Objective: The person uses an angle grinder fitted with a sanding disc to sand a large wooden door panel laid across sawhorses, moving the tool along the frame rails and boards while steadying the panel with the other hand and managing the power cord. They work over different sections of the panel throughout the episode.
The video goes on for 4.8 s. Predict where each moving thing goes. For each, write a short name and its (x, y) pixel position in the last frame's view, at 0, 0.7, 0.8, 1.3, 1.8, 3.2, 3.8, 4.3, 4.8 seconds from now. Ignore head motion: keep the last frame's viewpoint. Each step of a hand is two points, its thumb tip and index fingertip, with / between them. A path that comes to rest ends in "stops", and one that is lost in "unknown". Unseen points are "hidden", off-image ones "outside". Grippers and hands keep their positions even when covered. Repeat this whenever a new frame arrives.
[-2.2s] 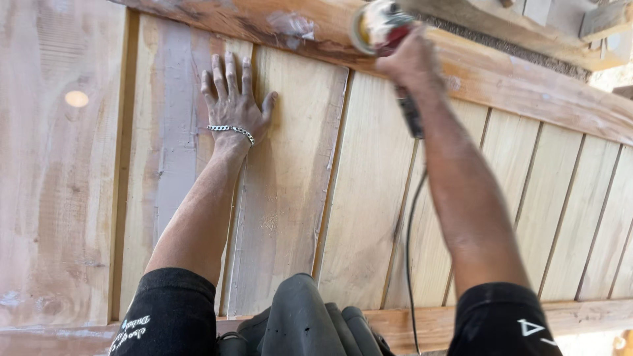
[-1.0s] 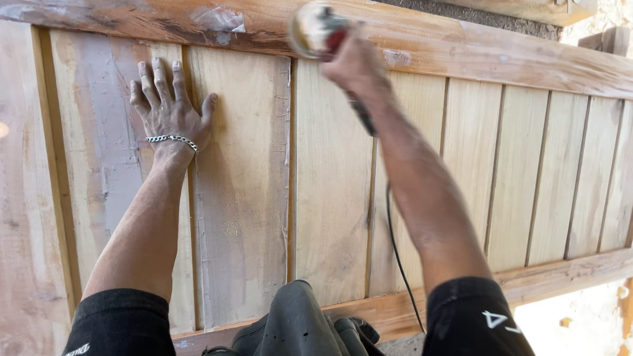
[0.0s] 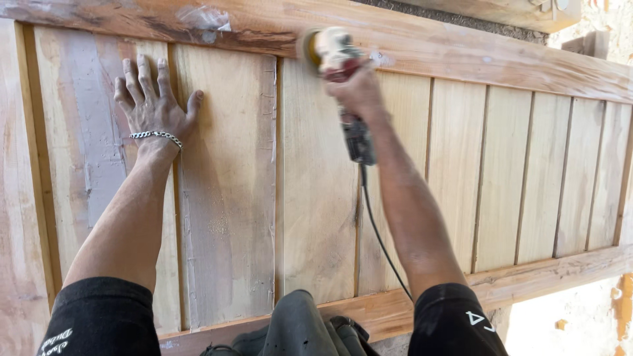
red and black corded angle grinder: (344, 81) (451, 97) (437, 96) (281, 54) (220, 41) (255, 41) (153, 1) (226, 18) outside
left hand: (205, 87)/(158, 50) (201, 88)/(155, 50) (202, 87)/(153, 49) (208, 83)/(162, 42) outside outside outside outside outside
right hand: (323, 85)/(339, 68) (430, 89)/(464, 71) (421, 88)/(455, 76) (260, 58)/(297, 27) (195, 40)/(236, 13) (230, 45)/(267, 7) (116, 2)/outside (205, 26)/outside outside

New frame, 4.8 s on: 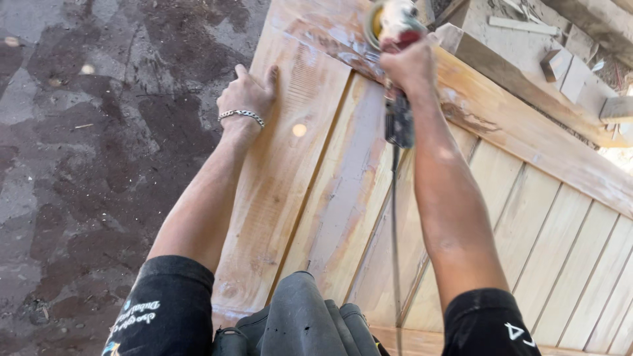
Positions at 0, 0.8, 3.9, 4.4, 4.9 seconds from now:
red and black corded angle grinder: (399, 57) (347, 1) (419, 105) (401, 93) (440, 117)
right hand: (379, 41)/(401, 28) (323, 3)/outside (405, 99)/(433, 87) (386, 98)/(416, 87) (426, 114)/(461, 107)

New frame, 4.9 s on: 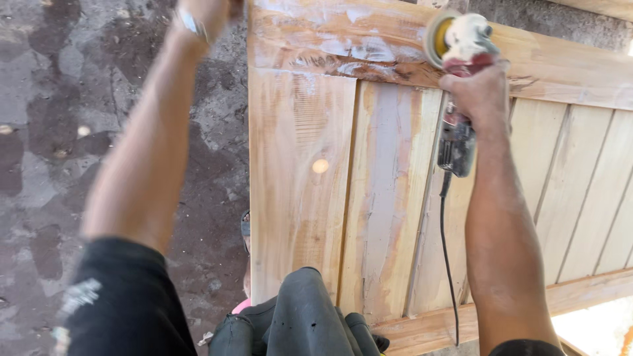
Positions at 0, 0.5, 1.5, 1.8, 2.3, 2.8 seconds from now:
red and black corded angle grinder: (461, 81) (305, 33) outside outside outside outside
left hand: (276, 19)/outside (298, 103)/(254, 98) (301, 101)/(260, 100) stops
right hand: (444, 84)/(483, 62) (288, 37)/outside outside outside outside outside

